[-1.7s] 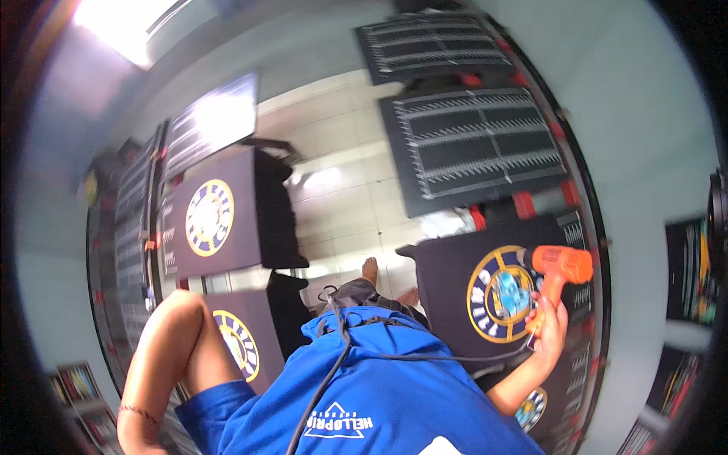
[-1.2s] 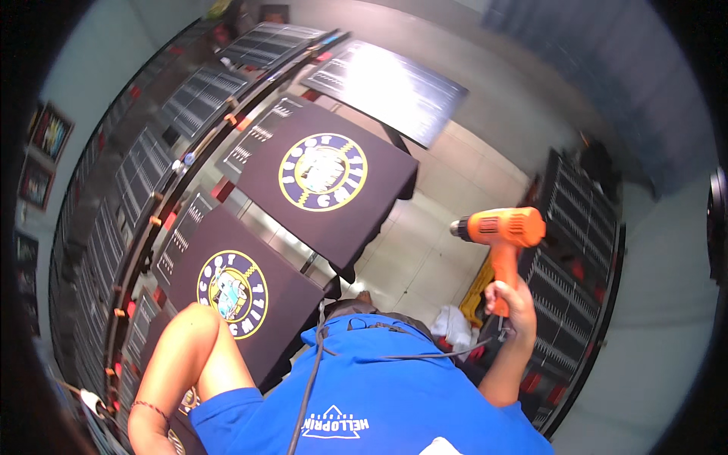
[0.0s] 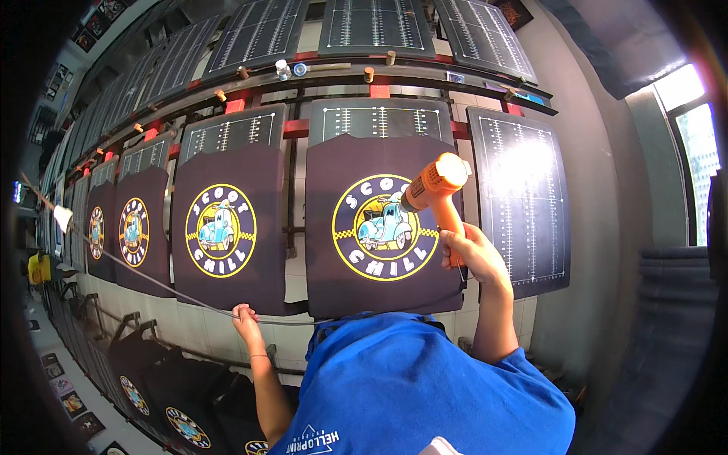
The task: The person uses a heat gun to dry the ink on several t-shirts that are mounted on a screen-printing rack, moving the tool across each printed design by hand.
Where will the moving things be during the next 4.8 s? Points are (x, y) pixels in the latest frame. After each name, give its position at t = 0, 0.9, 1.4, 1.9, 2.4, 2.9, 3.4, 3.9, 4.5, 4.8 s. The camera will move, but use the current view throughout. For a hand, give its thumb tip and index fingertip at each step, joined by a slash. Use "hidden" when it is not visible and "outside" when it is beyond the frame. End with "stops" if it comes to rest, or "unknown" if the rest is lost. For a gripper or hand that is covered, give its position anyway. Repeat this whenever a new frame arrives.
orange heat gun: (439, 188) (427, 181) (422, 176) (402, 182) (409, 189) (420, 197) (419, 204) (419, 214) (429, 218) (434, 226)
black power cord: (241, 316) (242, 295) stops
left hand: (240, 304)/(247, 306) (243, 285)/(246, 289) stops
right hand: (440, 232)/(442, 238) (435, 226)/(432, 226) (424, 222)/(427, 228) (407, 228)/(413, 235) (416, 236)/(419, 241) (424, 242)/(427, 245) (426, 253)/(428, 256) (427, 264)/(431, 267) (431, 266)/(433, 268) (435, 275)/(438, 278)

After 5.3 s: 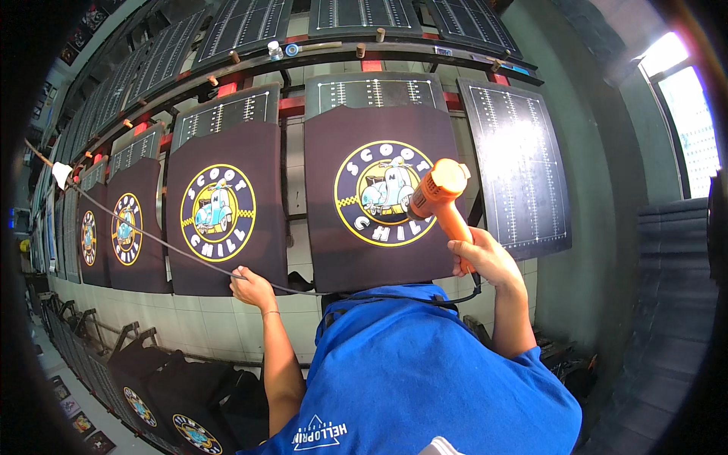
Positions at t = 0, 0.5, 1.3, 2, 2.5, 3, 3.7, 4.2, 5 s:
orange heat gun: (440, 193) (420, 188) (392, 192) (379, 184) (382, 167) (384, 155) (403, 152) (398, 150) (404, 182)
left hand: (241, 266)/(244, 271) (241, 268)/(245, 270) (243, 281)/(246, 280) (242, 260)/(249, 260) (255, 270)/(253, 272) stops
right hand: (449, 244)/(451, 246) (431, 242)/(434, 244) (403, 247)/(405, 249) (381, 236)/(388, 241) (390, 216)/(392, 221) (388, 203)/(390, 210) (399, 199)/(402, 205) (400, 194)/(400, 200) (407, 229)/(409, 236)

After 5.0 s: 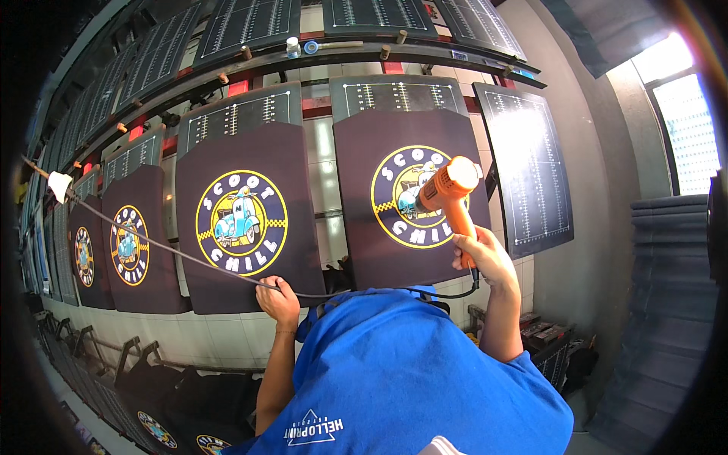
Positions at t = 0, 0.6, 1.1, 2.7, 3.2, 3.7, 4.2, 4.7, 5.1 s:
orange heat gun: (450, 189) (451, 204) (481, 206) (234, 180) (227, 181) (221, 174) (208, 180) (218, 183) (229, 183)
black power cord: (270, 286) (270, 286) (273, 295) (148, 326) (145, 310) stops
left hand: (280, 278)/(278, 280) (278, 277)/(276, 279) (280, 287)/(282, 288) (146, 319)/(149, 321) (137, 303)/(145, 310) stops
right hand: (456, 234)/(455, 239) (454, 254)/(453, 254) (471, 251)/(470, 252) (236, 227)/(244, 228) (233, 225)/(240, 229) (226, 218)/(233, 226) (213, 228)/(222, 232) (223, 231)/(231, 235) (233, 232)/(240, 233)

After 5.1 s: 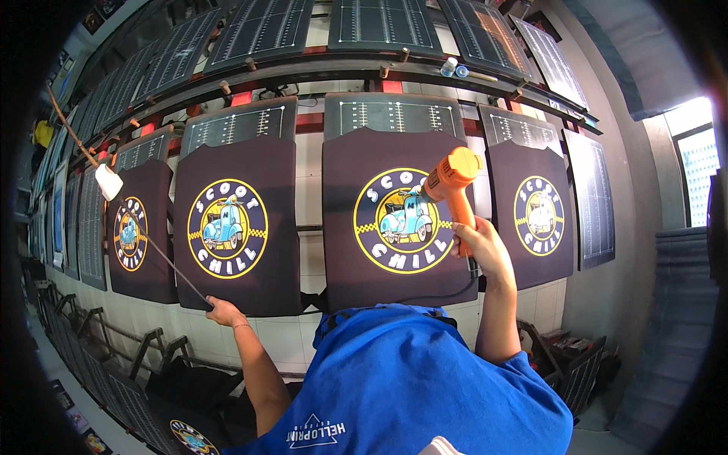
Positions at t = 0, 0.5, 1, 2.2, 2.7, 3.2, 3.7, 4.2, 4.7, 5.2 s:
orange heat gun: (453, 180) (449, 187) (457, 204) (457, 231) (451, 217) (448, 195) (433, 175) (418, 188) (417, 189) (429, 206)
right hand: (454, 226)/(452, 228) (449, 237)/(449, 239) (458, 252)/(457, 254) (460, 281)/(460, 281) (451, 266)/(451, 267) (444, 244)/(445, 248) (435, 221)/(436, 227) (427, 237)/(430, 242) (429, 238)/(430, 241) (434, 255)/(435, 259)

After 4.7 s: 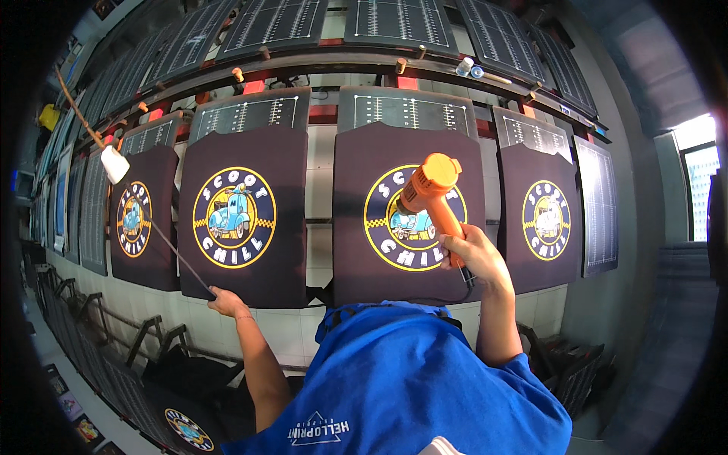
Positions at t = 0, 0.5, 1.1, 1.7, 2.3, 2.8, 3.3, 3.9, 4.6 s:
orange heat gun: (431, 187) (442, 204) (431, 225) (444, 229) (468, 237) (452, 232) (424, 222) (419, 211) (427, 201)
right hand: (441, 236)/(442, 239) (445, 254)/(446, 258) (431, 278)/(430, 280) (433, 281)/(434, 280) (458, 281)/(457, 285) (438, 280)/(438, 283) (419, 276)/(421, 275) (415, 264)/(416, 264) (427, 248)/(426, 250)

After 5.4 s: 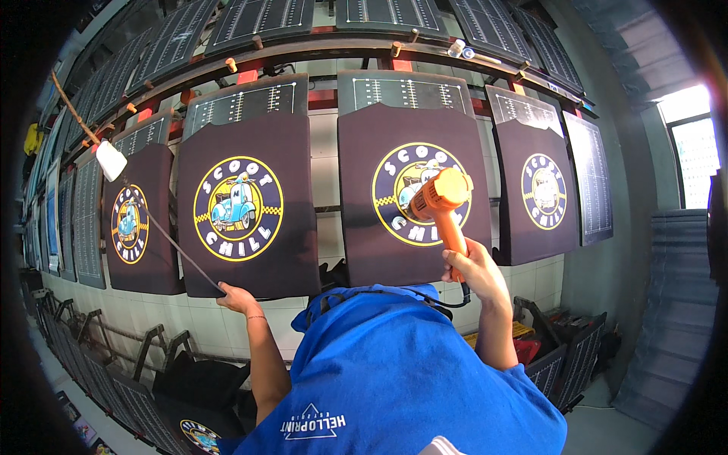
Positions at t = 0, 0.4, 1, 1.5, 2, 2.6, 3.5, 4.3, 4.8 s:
orange heat gun: (442, 199) (474, 203) (463, 183) (454, 186) (442, 166) (425, 166) (204, 164) (204, 165) (217, 166)
black power cord: (225, 292) (225, 293) (224, 293) (224, 291) (224, 290) (203, 315) (151, 293) stops
left hand: (218, 282)/(222, 293) (218, 281)/(222, 293) (217, 282)/(221, 293) (217, 282)/(221, 292) (218, 281)/(220, 294) (197, 306)/(204, 309) (144, 285)/(151, 290) stops
right hand: (443, 251)/(444, 251) (468, 247)/(467, 250) (462, 229)/(458, 231) (452, 235)/(450, 236) (444, 216)/(441, 219) (414, 218)/(414, 215) (205, 206)/(215, 214) (205, 214)/(215, 216) (215, 214)/(224, 216)

